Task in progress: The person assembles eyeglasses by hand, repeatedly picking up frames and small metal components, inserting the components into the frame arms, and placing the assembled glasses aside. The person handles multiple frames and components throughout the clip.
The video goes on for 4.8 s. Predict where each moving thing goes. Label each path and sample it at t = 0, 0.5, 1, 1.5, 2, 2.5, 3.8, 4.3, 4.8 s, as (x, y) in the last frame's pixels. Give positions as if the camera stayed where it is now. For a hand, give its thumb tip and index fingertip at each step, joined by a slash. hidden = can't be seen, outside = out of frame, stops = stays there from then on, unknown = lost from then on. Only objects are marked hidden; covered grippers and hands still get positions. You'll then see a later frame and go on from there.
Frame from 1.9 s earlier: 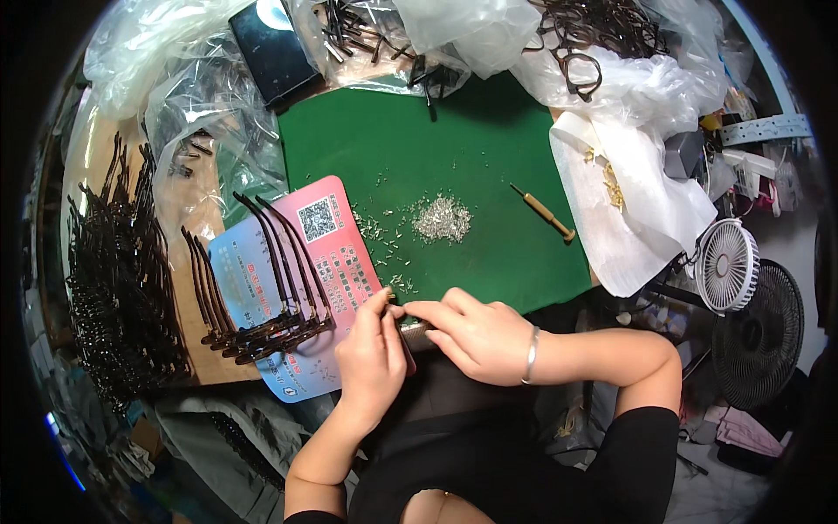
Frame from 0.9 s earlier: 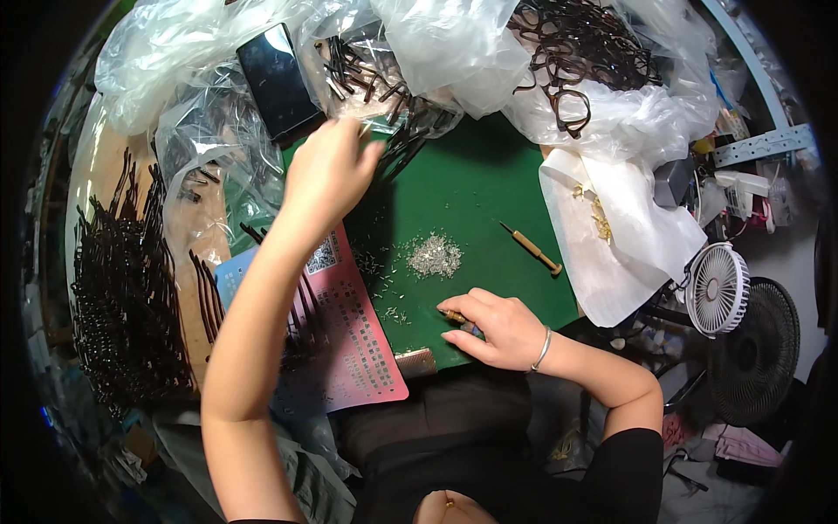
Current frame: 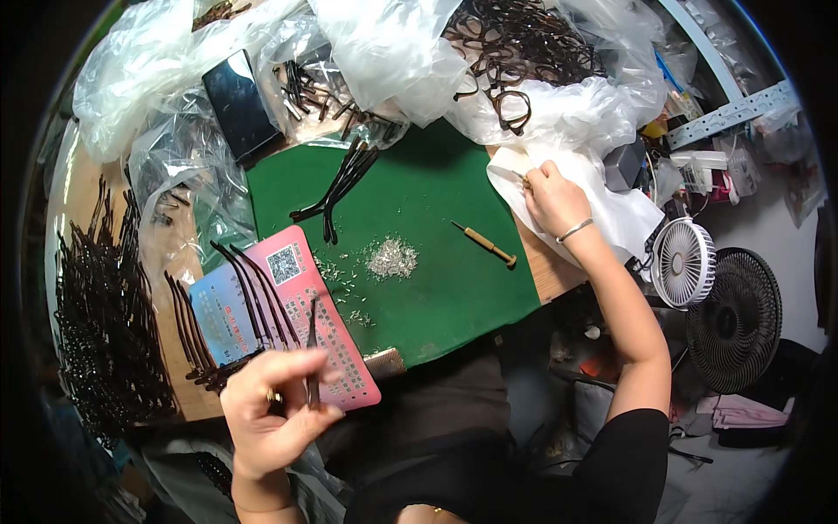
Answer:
green electric screwdriver with brass tip: (444, 333) (451, 347) (425, 337) (411, 331) (416, 322) (441, 302) (386, 351) (386, 349) (407, 329)
dark eyeglass temple arm: (312, 354) (390, 381) (374, 383) (380, 376) (356, 349) (362, 353) (359, 351) (361, 347) (332, 340)
left hand: (337, 390)/(321, 349) (392, 383)/(397, 360) (388, 382)/(405, 368) (387, 378)/(398, 352) (357, 356)/(359, 328) (361, 358)/(364, 330) (359, 358)/(355, 327) (360, 355)/(356, 324) (336, 340)/(334, 310)
right hand: (529, 190)/(535, 186) (428, 355)/(423, 344) (399, 365)/(399, 358) (385, 362)/(397, 345) (409, 347)/(402, 292) (432, 319)/(409, 291) (386, 363)/(373, 341) (377, 352)/(367, 346) (413, 350)/(394, 315)

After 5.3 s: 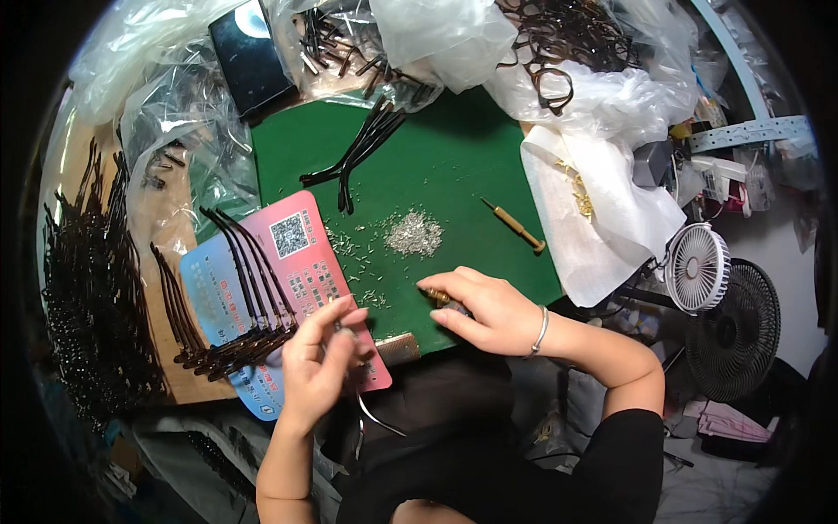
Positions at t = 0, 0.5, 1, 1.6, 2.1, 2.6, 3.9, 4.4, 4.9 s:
green electric screwdriver with brass tip: (449, 304) hidden hidden (448, 371) (440, 373) (445, 336) (430, 305) (414, 312) (396, 318)
dark eyeglass temple arm: (360, 426) (348, 414) (360, 396) (321, 395) (341, 370) (349, 376) (354, 375) (339, 378) (345, 376)
dark eyeglass temple arm: (368, 406) (367, 365) (313, 363) (250, 356) (273, 344) (323, 379) (326, 378) (289, 340) (297, 340)
tortoiseshell eyeglass front frame: hidden hidden hidden (379, 353) (368, 351) (358, 359) (367, 371) (363, 385) (364, 384)
left hand: (349, 335)/(349, 297) (358, 346)/(356, 336) (339, 321)/(338, 307) (324, 325)/(321, 316) (334, 310)/(335, 302) (340, 323)/(346, 311) stops
right hand: (434, 317)/(425, 286) (538, 105)/(545, 92) (493, 58)/(493, 51) (431, 394)/(427, 386) (423, 395)/(419, 379) (437, 356)/(430, 321) (424, 320)/(392, 294) (396, 345)/(368, 325) (398, 327)/(366, 313)

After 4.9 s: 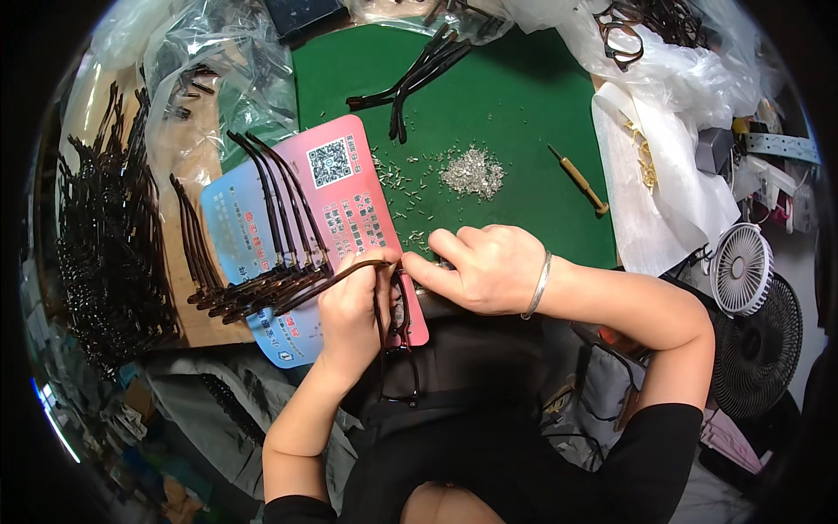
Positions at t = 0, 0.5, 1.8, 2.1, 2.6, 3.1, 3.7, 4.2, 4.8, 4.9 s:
green electric screwdriver with brass tip: (445, 265) (447, 264) (485, 256) (472, 263) (484, 258) (494, 260) (460, 298) (442, 304) (465, 294) (458, 287)
dark eyeglass temple arm: (380, 325) (380, 329) (295, 383) (310, 398) (391, 379) (372, 387) (388, 390) (385, 385) (395, 352) (208, 208)
dark eyeglass temple arm: (330, 280) (319, 273) (316, 219) (316, 219) (286, 196) (272, 184) (284, 190) (281, 186) (312, 108) (284, 129)
tortoiseshell eyeglass front frame: (401, 335) (403, 336) (376, 266) (376, 266) (368, 250) (363, 247) (369, 246) (368, 245) (367, 261) (348, 273)
left hand: (383, 264)/(389, 256) (389, 265)/(390, 255) (347, 357)/(339, 350) (381, 377)/(366, 365) (412, 333)/(399, 325) (412, 322)/(401, 316) (409, 322)/(396, 317) (402, 318)/(396, 315) (418, 335)/(409, 338) (387, 362)/(352, 369)
right hand: (445, 275)/(412, 255) (439, 277)/(413, 253) (479, 275)/(447, 247) (478, 277)/(440, 250) (472, 281)/(443, 253) (483, 284)/(453, 257) (457, 324)/(424, 310) (447, 312)/(413, 301) (465, 315)/(441, 273) (460, 301)/(443, 258)

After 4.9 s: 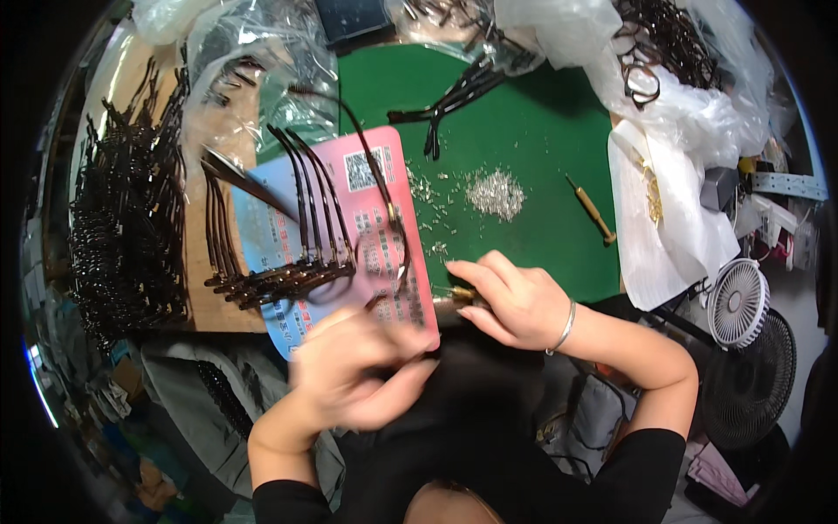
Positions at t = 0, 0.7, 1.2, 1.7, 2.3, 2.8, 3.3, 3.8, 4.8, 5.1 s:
green electric screwdriver with brass tip: (474, 299) (491, 284) (493, 275) (495, 271) (508, 279) (504, 276) (504, 280) (512, 283) (532, 290) (520, 294)
tortoiseshell eyeglass front frame: (388, 269) (292, 283) hidden hidden hidden hidden hidden hidden hidden hidden
stack of assembled eyeglasses: (280, 278) (277, 282) (252, 347) (99, 195) (91, 167) (91, 167) (91, 167) hidden hidden hidden
second bunch of dark temple arms: hidden hidden hidden hidden (290, 52) (263, 91) (280, 161) (289, 151) stops
dark eyeglass temple arm: hidden hidden hidden hidden hidden hidden (273, 143) (231, 207) (459, 337) (462, 335)
left hand: (408, 358)/(376, 360) (373, 295)/(352, 274) (249, 345)/(251, 326) (94, 205)/(103, 179) (338, 50)/(317, 30) (283, 131)/(288, 105) (273, 156)/(262, 138) (194, 202)/(169, 179) (461, 341)/(475, 318) (456, 340)/(475, 322)
right hand: (474, 312)/(463, 270) (489, 298)/(480, 268) (489, 285)/(480, 263) (488, 284)/(483, 263) (491, 287)/(489, 265) (489, 282)/(485, 260) (489, 286)/(486, 264) (606, 225)/(610, 217) (491, 310)/(491, 300) (485, 322)/(482, 314)

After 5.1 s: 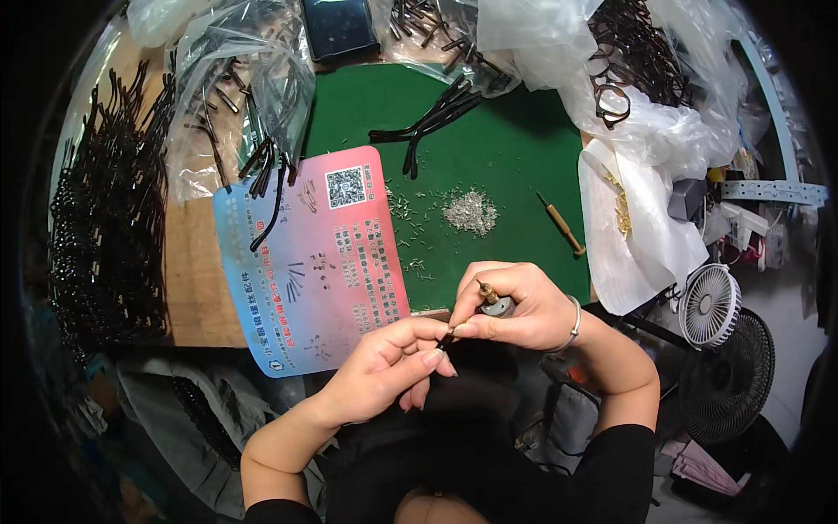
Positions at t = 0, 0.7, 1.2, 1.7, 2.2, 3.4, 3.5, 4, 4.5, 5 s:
green electric screwdriver with brass tip: (495, 304) (468, 299) (498, 277) (497, 274) (495, 274) (460, 307) (437, 309) (441, 307) (435, 306) hidden
dark eyeglass temple arm: (440, 346) (432, 345) (414, 303) (408, 309) (398, 310) (407, 301) (408, 301) (403, 299) stops
left hand: (434, 351)/(451, 333) (430, 347)/(449, 319) (411, 309)/(421, 283) (405, 317)/(417, 289) (396, 316)/(405, 290) (404, 302)/(409, 279) (404, 301)/(410, 277) (404, 300)/(409, 279) (401, 297)/(408, 275) (403, 297)/(407, 272)
right hand: (462, 332)/(459, 325) (445, 331)/(450, 296) (483, 289)/(471, 258) (483, 291)/(469, 254) (480, 285)/(468, 256) (442, 327)/(428, 298) (440, 320)/(423, 292) (439, 308)/(416, 301) (433, 317)/(422, 294) (428, 322)/(419, 292)

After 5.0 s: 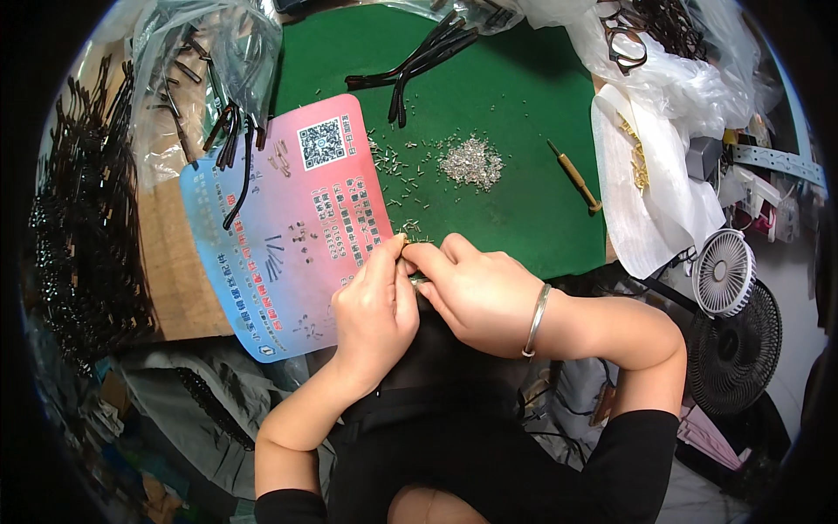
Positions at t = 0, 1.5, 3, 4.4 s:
small wooden-handled screwdriver: (576, 178) (576, 178) (420, 282) (434, 306)
dark eyeglass temple arm: (398, 263) (422, 274) (387, 272) (395, 293)
left hand: (397, 267)/(400, 238) (420, 280)/(422, 243) (385, 271)/(382, 247) (390, 289)/(385, 265)
right hand: (427, 293)/(415, 259) (478, 259)/(481, 215) (422, 284)/(410, 261) (417, 303)/(420, 293)

